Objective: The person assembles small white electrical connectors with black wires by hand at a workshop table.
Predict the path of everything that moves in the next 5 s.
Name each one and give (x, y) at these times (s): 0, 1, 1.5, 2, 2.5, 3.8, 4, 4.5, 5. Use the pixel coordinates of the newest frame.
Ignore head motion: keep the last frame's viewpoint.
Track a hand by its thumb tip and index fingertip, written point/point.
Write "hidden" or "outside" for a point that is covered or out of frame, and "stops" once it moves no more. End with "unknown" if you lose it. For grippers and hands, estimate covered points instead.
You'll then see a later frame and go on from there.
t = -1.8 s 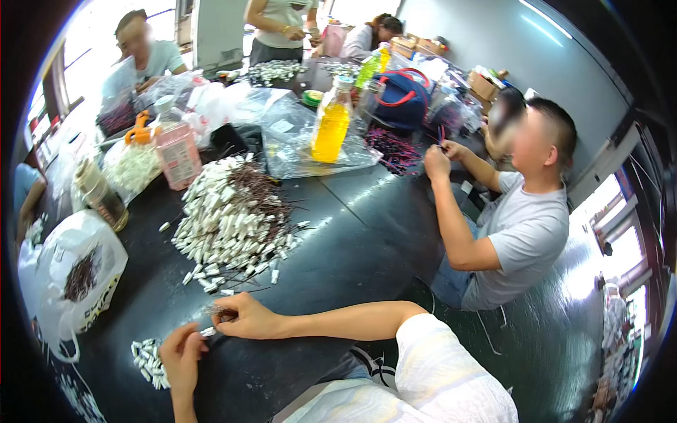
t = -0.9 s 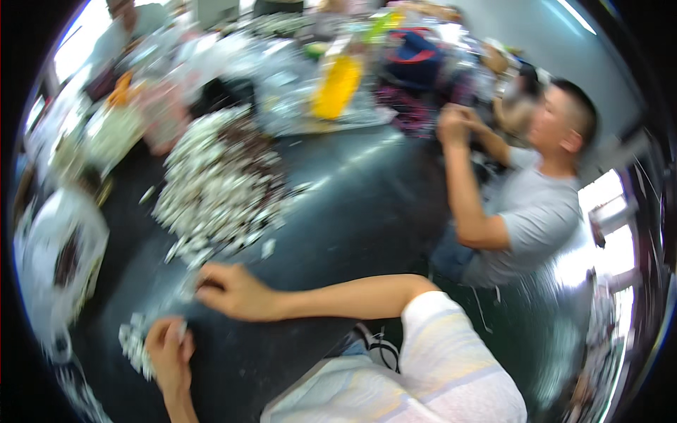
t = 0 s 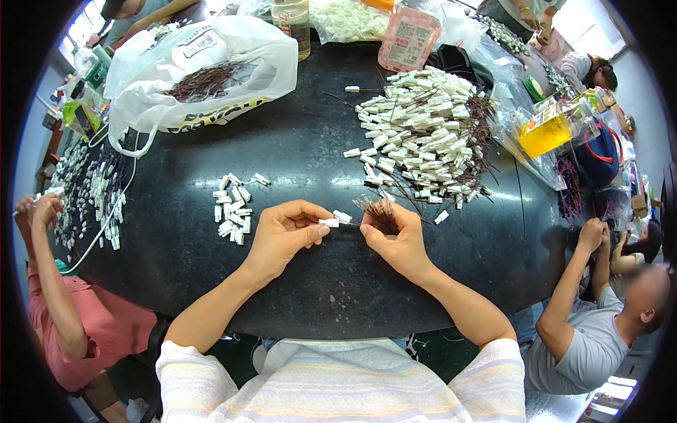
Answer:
small white connector: (329, 223) (339, 233) (336, 230) hidden hidden hidden hidden hidden hidden
small white connector: (261, 180) (261, 180) (269, 180) (331, 214) (340, 223) hidden hidden hidden hidden
small white connector: hidden hidden hidden hidden hidden (281, 163) (278, 170) (328, 215) (334, 225)
left hand: (329, 229)/(330, 218) (335, 240)/(341, 228) (269, 186)/(273, 175) (324, 211)/(321, 205) (339, 223)/(334, 219) (271, 170)/(275, 156) (279, 174)/(283, 164) (329, 224)/(329, 211) (334, 233)/(336, 220)

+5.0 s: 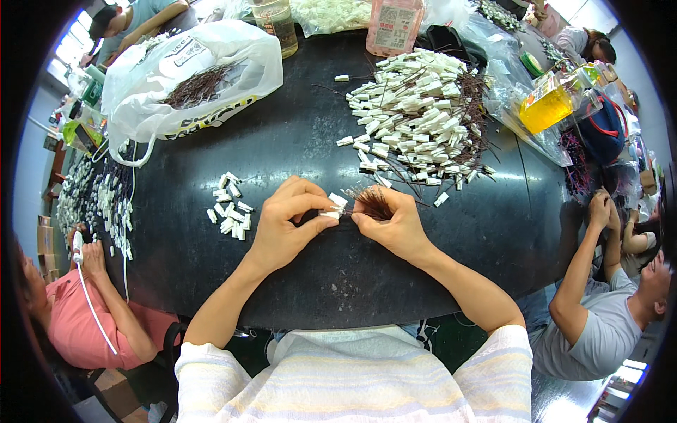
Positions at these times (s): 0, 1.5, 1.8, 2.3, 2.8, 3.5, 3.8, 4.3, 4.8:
small white connector: hidden (323, 196) (336, 209) hidden hidden hidden hidden hidden hidden
small white connector: hidden (261, 194) (261, 194) (284, 197) (310, 200) (328, 215) (335, 219) hidden hidden
left hand: (331, 221)/(331, 208) (321, 197)/(325, 185) (337, 210)/(338, 206) (295, 194)/(290, 170) (316, 206)/(317, 196) (320, 218)/(326, 209) (329, 223)/(332, 214) (227, 177)/(226, 159) (317, 220)/(314, 209)

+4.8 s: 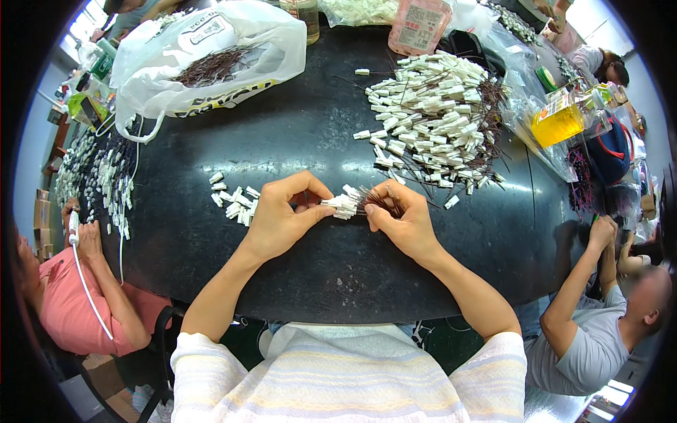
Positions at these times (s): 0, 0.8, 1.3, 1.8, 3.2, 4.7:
bundle of dark wires: (382, 202) (381, 206) (383, 196) (381, 204) (408, 177) (500, 82)
small white connector: (329, 203) (351, 213) hidden hidden hidden hidden
small white connector: (253, 192) (253, 192) (253, 193) (327, 187) hidden hidden
left hand: (328, 213)/(325, 201) (348, 219)/(343, 212) (258, 193)/(261, 180) (317, 183)/(321, 174) (315, 173)/(325, 166) (200, 136)/(207, 137)
right hand: (367, 208)/(371, 206) (369, 214)/(368, 211) (375, 204)/(373, 203) (369, 211)/(371, 209) (394, 184)/(392, 180) (495, 83)/(493, 85)

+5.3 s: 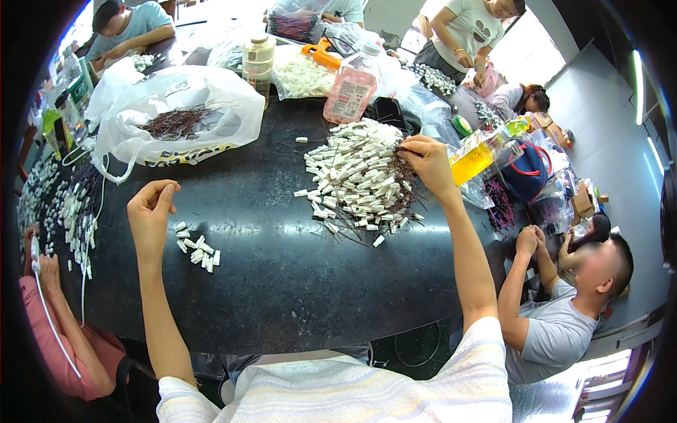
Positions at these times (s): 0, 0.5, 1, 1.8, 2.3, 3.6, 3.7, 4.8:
bundle of dark wires: (405, 152) (448, 129) (320, 239) (307, 254) (313, 252) (322, 247) (321, 248) (317, 247)
small white connector: hidden hidden (196, 227) (267, 251) (276, 255) (291, 262) stops
small white connector: hidden hidden hidden (273, 262) (273, 262) (277, 249) (278, 251) (293, 252)
left hand: (171, 185)/(176, 186) (163, 209)/(163, 195) (193, 230)/(193, 219) (267, 258)/(269, 246) (275, 259)/(276, 253) (277, 255)/(276, 243) (278, 257)/(277, 245) (213, 246)/(220, 230)
right hand: (402, 151)/(401, 143) (452, 128)/(447, 125) (314, 245)/(311, 248) (300, 258)/(305, 255) (303, 256)/(306, 252) (311, 252)/(313, 252) stops

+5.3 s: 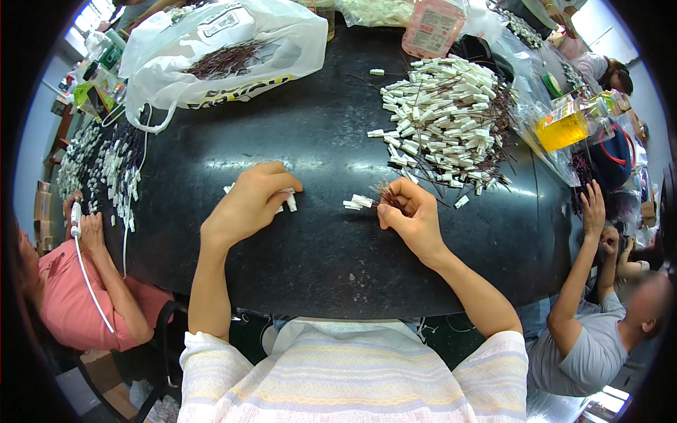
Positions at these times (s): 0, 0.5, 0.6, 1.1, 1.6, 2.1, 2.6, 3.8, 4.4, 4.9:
bundle of dark wires: (390, 197) (388, 203) (387, 203) (385, 205) (384, 192) (374, 198) (376, 203) (382, 195) (378, 206) (387, 204)
small white connector: (362, 200) (355, 191) (356, 186) (364, 177) (374, 174) (369, 182) (369, 181) hidden hidden hidden
small white connector: (288, 191) (332, 193) (342, 195) (361, 207) hidden hidden hidden hidden hidden hidden
small white connector: hidden hidden hidden hidden (308, 209) (337, 199) (344, 205) hidden hidden hidden
small white connector: hidden hidden hidden hidden hidden hidden hidden (274, 171) (350, 197) (359, 200)
left hand: (286, 193)/(296, 184) (326, 194)/(327, 187) (335, 197)/(336, 189) (348, 211)/(350, 202) (299, 201)/(302, 185) (336, 205)/(338, 196) (342, 212)/(344, 200) (271, 175)/(277, 164) (342, 188)/(341, 194) (353, 199)/(349, 203)
right hand: (381, 207)/(386, 207) (376, 213)/(382, 208) (375, 213)/(381, 208) (376, 215)/(378, 209) (382, 202)/(378, 205) (376, 208)/(370, 211) (373, 211)/(370, 211) (380, 202)/(379, 201) (375, 213)/(377, 210) (377, 209)/(379, 207)

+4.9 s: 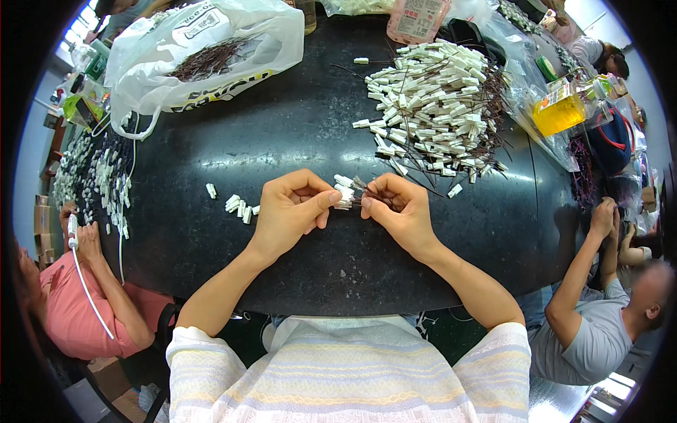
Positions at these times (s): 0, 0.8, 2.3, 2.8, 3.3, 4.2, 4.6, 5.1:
bundle of dark wires: (374, 197) (369, 185) (371, 202) (429, 149) (457, 132) (375, 190) stops
small white connector: (212, 190) (208, 186) (348, 208) hidden hidden hidden hidden hidden
left hand: (338, 194)/(334, 197) (213, 187)/(201, 185) (343, 207)/(346, 203) (209, 174)/(210, 166) (286, 203)/(284, 197) (328, 180)/(329, 192) (340, 194)/(339, 200) (263, 210)/(256, 200)
right hand: (364, 202)/(366, 200) (374, 190)/(365, 193) (361, 211)/(363, 208) (425, 149)/(419, 150) (456, 133)/(458, 134) (363, 203)/(368, 205) (362, 207)/(367, 206) (367, 199)/(370, 200)

